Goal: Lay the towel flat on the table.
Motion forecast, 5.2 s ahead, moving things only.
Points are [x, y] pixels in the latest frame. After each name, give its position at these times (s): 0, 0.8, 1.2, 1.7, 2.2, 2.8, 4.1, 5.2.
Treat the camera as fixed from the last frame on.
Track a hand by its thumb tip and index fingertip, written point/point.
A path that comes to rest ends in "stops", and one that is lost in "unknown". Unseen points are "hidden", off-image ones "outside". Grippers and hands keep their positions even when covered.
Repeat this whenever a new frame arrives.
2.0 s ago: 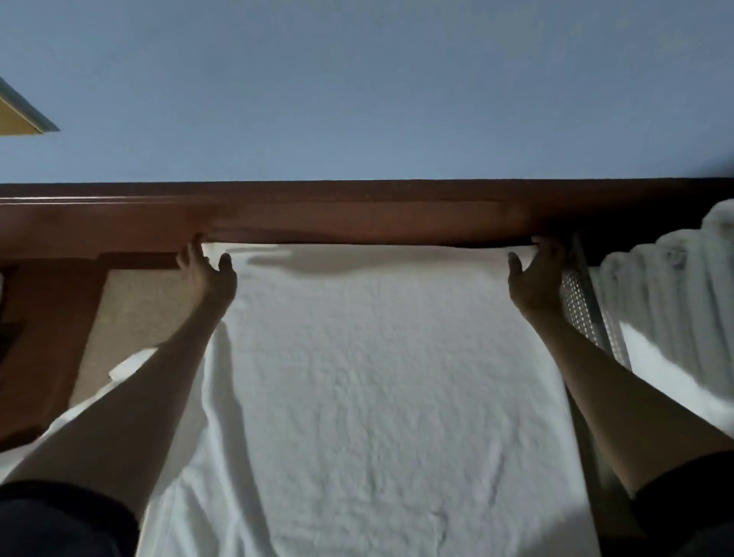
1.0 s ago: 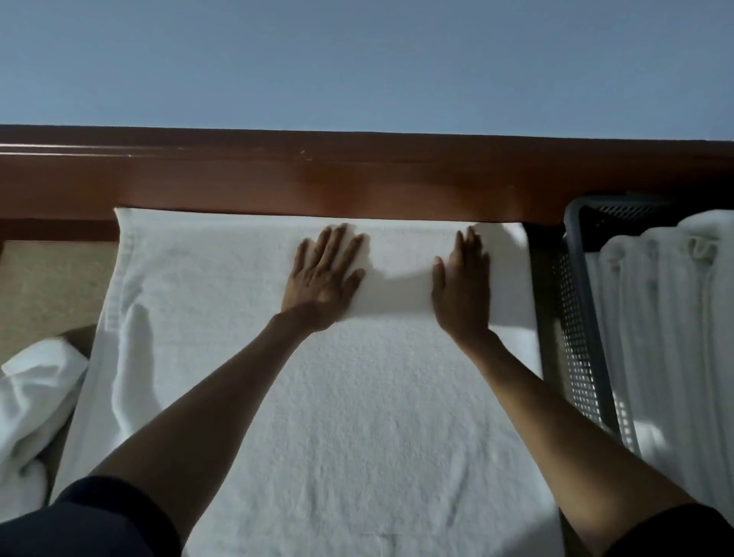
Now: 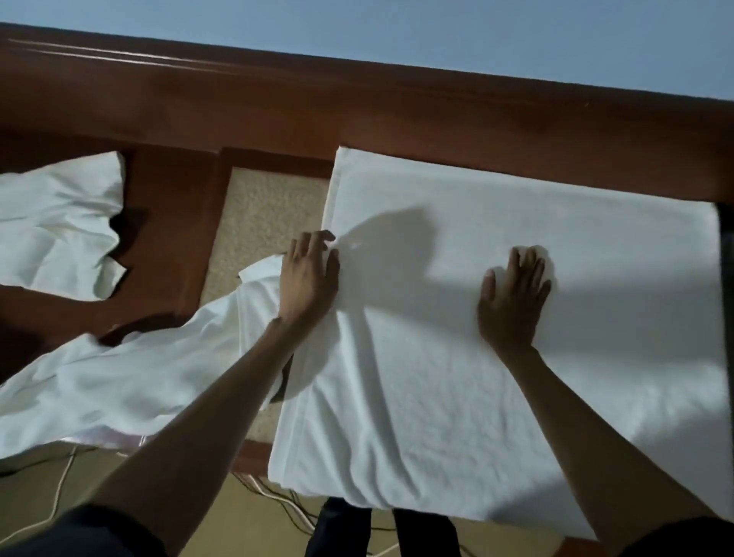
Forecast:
white hotel towel with gold lettering: [505, 339] [514, 381] [515, 391] [518, 397] [515, 410] [504, 409] [506, 388] [512, 384]
left hand: [332, 255]/[330, 243] [318, 361]/[299, 355] [300, 365]/[289, 362] [299, 432]/[281, 417] [285, 461]/[273, 478] [368, 466]/[358, 425] [467, 431]/[464, 387] [312, 487]/[340, 468]
right hand: [493, 277]/[517, 259] [465, 412]/[484, 381] [464, 418]/[486, 383] [451, 425]/[477, 394] [446, 439]/[467, 404] [449, 444]/[472, 407] [688, 508]/[719, 489] [617, 524]/[574, 476]

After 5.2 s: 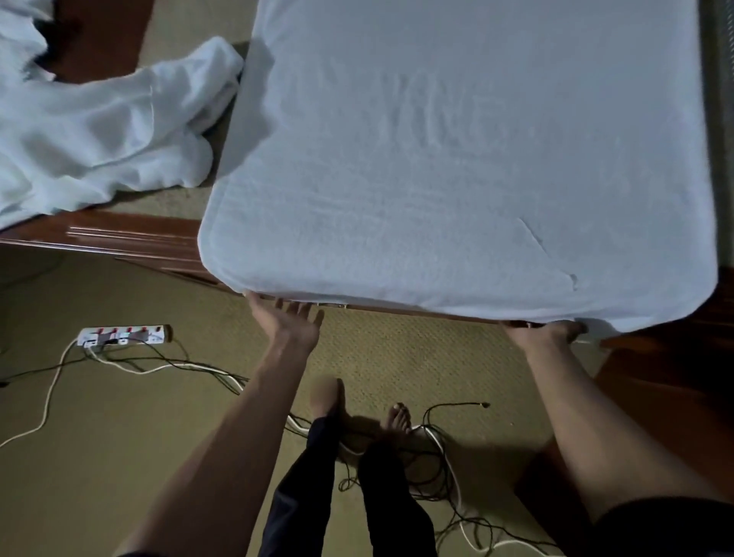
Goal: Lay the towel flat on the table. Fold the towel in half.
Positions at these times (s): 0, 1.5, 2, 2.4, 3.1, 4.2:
white hotel towel with gold lettering: [464, 161] hidden hidden [455, 110] [448, 112] [442, 101]

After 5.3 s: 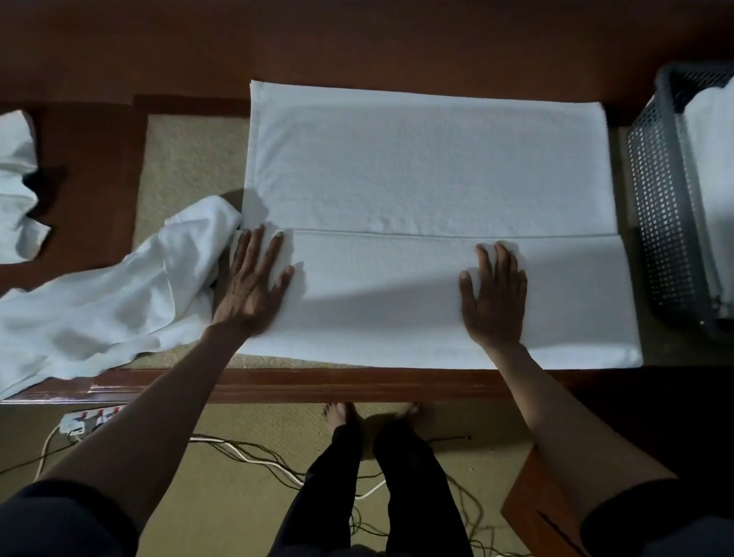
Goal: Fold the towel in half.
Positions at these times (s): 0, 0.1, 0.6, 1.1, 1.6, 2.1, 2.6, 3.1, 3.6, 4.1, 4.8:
white hotel towel with gold lettering: [430, 230] [428, 227] [432, 236] [431, 243] [435, 234] [439, 243] [437, 292] [431, 288] [432, 293] [430, 296] [411, 294]
left hand: [288, 268]/[277, 231] [285, 258]/[272, 227] [390, 116]/[379, 81] [384, 128]/[381, 109] [368, 112]/[356, 81] [351, 119]/[322, 120] [311, 282]/[288, 291] [272, 325]/[259, 313] [259, 361]/[244, 341] [307, 312]/[295, 298] [503, 273]/[500, 236]
right hand: [469, 274]/[483, 249] [475, 267]/[486, 249] [495, 139]/[502, 111] [485, 132]/[490, 110] [517, 113]/[552, 115] [560, 116]/[565, 134] [580, 290]/[592, 297] [557, 330]/[566, 330] [570, 355]/[585, 356] [597, 333]/[614, 331] [545, 274]/[553, 243]

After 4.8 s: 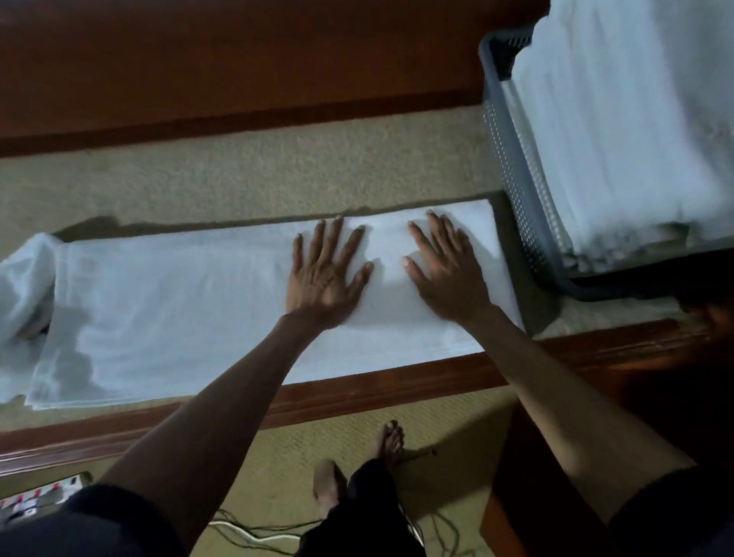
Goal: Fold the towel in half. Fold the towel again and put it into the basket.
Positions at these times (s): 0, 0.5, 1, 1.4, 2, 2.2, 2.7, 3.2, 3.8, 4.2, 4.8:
white hotel towel with gold lettering: [281, 304] [281, 303] [283, 302] [283, 300] [281, 300] [288, 302] [275, 305] [285, 303] [295, 304] [363, 289] [412, 288]
left hand: [365, 265]/[356, 227] [364, 264]/[354, 225] [343, 269]/[334, 230] [194, 298]/[162, 260] [178, 271]/[166, 237] [120, 285]/[97, 247] [91, 306]/[44, 301] [97, 297]/[62, 286] [48, 264]/[69, 257] [334, 225]/[302, 202] [448, 258]/[441, 257]
right hand: [411, 260]/[417, 226] [402, 250]/[416, 220] [369, 253]/[378, 224] [361, 257]/[375, 227] [229, 269]/[243, 238] [228, 272]/[236, 240] [226, 273]/[236, 239] [227, 272]/[239, 238] [227, 275]/[243, 241] [446, 256]/[449, 251] [508, 257]/[487, 278]

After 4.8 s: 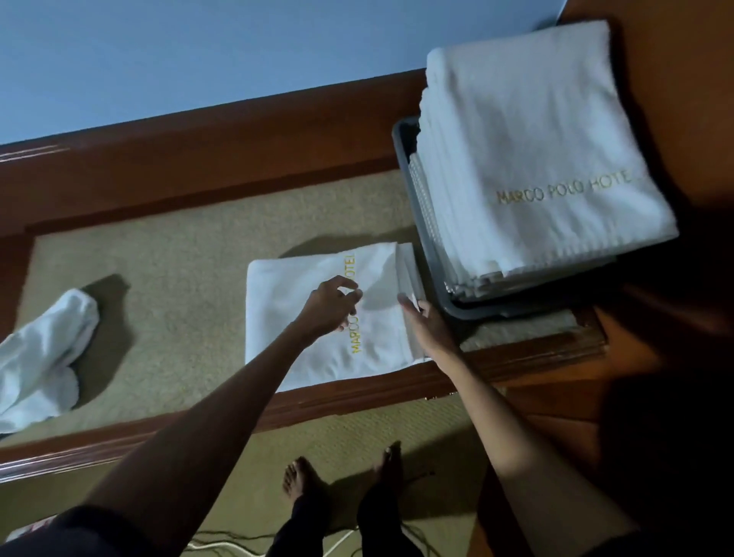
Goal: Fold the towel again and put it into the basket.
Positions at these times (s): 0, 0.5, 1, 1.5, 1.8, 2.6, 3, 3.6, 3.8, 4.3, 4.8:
white hotel towel with gold lettering: [335, 316] [341, 313] [348, 313] [292, 298] [304, 279] [305, 276] [299, 267] [307, 275] [307, 276] [301, 210] [399, 87]
left hand: [359, 291]/[358, 291] [292, 321]/[265, 321] [290, 345]/[297, 342] [225, 257]/[225, 232] [254, 216]/[263, 179] [271, 253]/[258, 227] [261, 321]/[247, 291] [242, 234]/[237, 253] [245, 237]/[245, 246] [222, 177]/[240, 183] outside
right hand: [398, 288]/[403, 305] [409, 318]/[429, 302] [380, 310]/[373, 296] [312, 246]/[309, 224] [297, 195]/[297, 181] [296, 250]/[300, 226] [322, 314]/[317, 285] [313, 216]/[330, 227] [295, 207]/[318, 227] [315, 130]/[318, 123] outside

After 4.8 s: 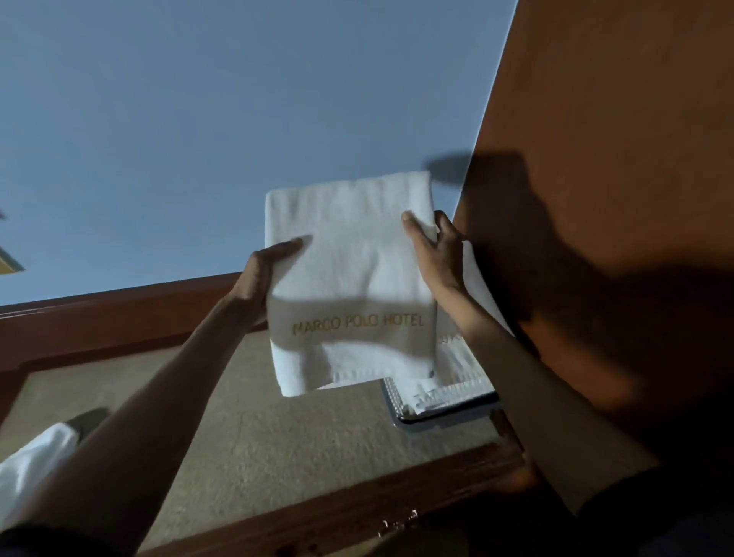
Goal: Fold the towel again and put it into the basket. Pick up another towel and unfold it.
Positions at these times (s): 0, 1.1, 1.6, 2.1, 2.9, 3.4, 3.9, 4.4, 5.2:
white hotel towel with gold lettering: [352, 281] [445, 309] [430, 300] stops
long white towel: [29, 465] [29, 465] [29, 465] [29, 465] [29, 465] outside outside outside outside
left hand: [300, 246]/[319, 254] [401, 252]/[384, 251] [355, 277]/[352, 274] [9, 373]/[16, 364] outside outside outside outside outside
right hand: [407, 216]/[417, 235] [472, 303]/[491, 291] [405, 273]/[407, 271] [91, 312]/[96, 318] outside outside outside outside outside

